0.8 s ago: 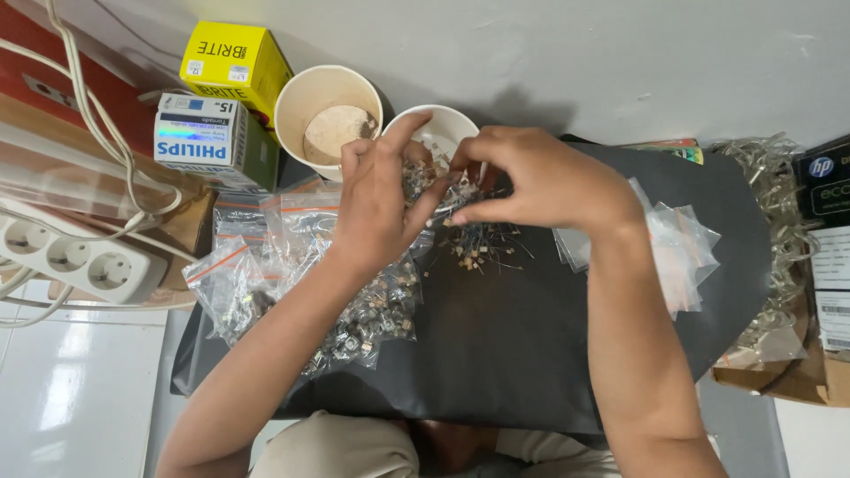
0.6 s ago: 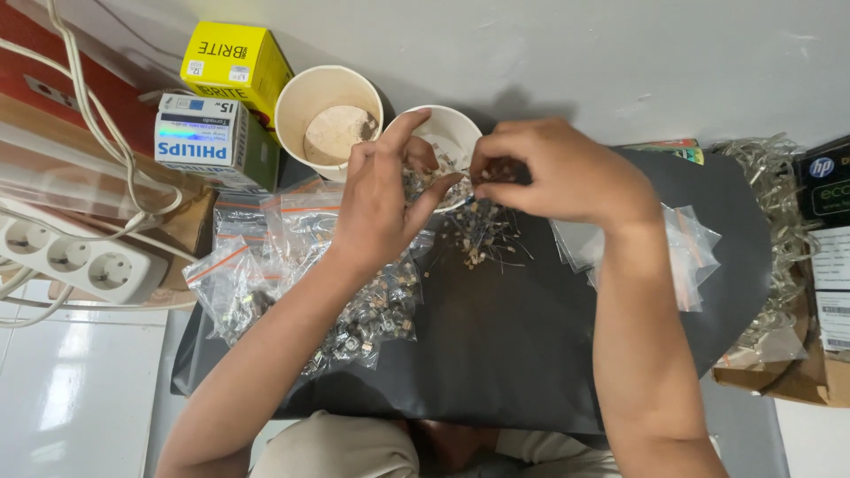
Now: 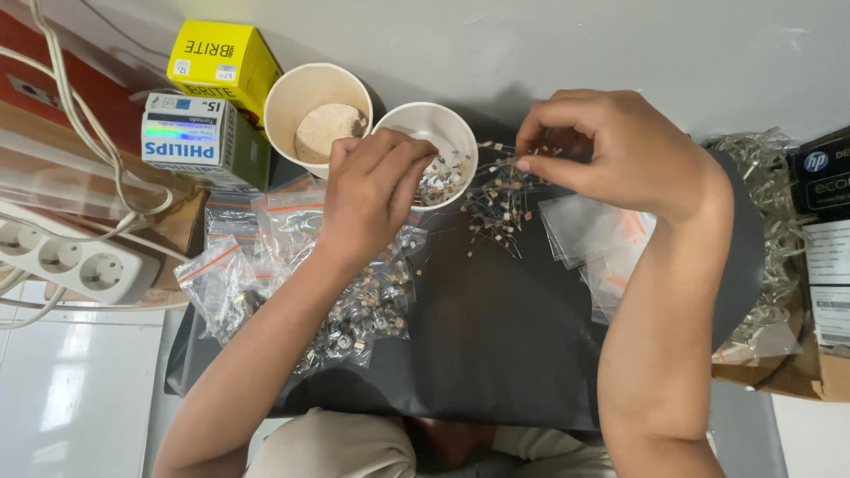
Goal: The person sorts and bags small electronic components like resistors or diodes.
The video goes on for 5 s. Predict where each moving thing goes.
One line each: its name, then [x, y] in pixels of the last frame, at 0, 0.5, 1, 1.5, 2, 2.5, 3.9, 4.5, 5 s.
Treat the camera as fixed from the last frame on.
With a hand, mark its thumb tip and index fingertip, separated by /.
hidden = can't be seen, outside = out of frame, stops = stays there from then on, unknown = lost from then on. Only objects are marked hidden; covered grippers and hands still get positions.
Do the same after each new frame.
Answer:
bunch of small wire-lead components: [502, 183] [504, 214] [498, 218] [496, 220] [493, 217] [500, 207] [492, 220] stops
tan disc capacitor with leads: hidden hidden hidden hidden hidden hidden hidden [481, 322] [480, 348]
left hand: [423, 156]/[432, 153] [430, 155]/[419, 136] [415, 154]/[428, 121] [453, 197]/[457, 177] [470, 192]/[472, 191] [477, 194]/[476, 191] [462, 280]/[487, 251] [468, 297]/[476, 246] [473, 301]/[485, 258]
right hand: [525, 165]/[523, 161] [524, 201]/[510, 200] [481, 193]/[481, 175] [509, 204]/[513, 187] [514, 189]/[497, 170] [525, 164]/[517, 153] [502, 268]/[506, 250] [528, 335]/[519, 319] [533, 252]/[532, 248]

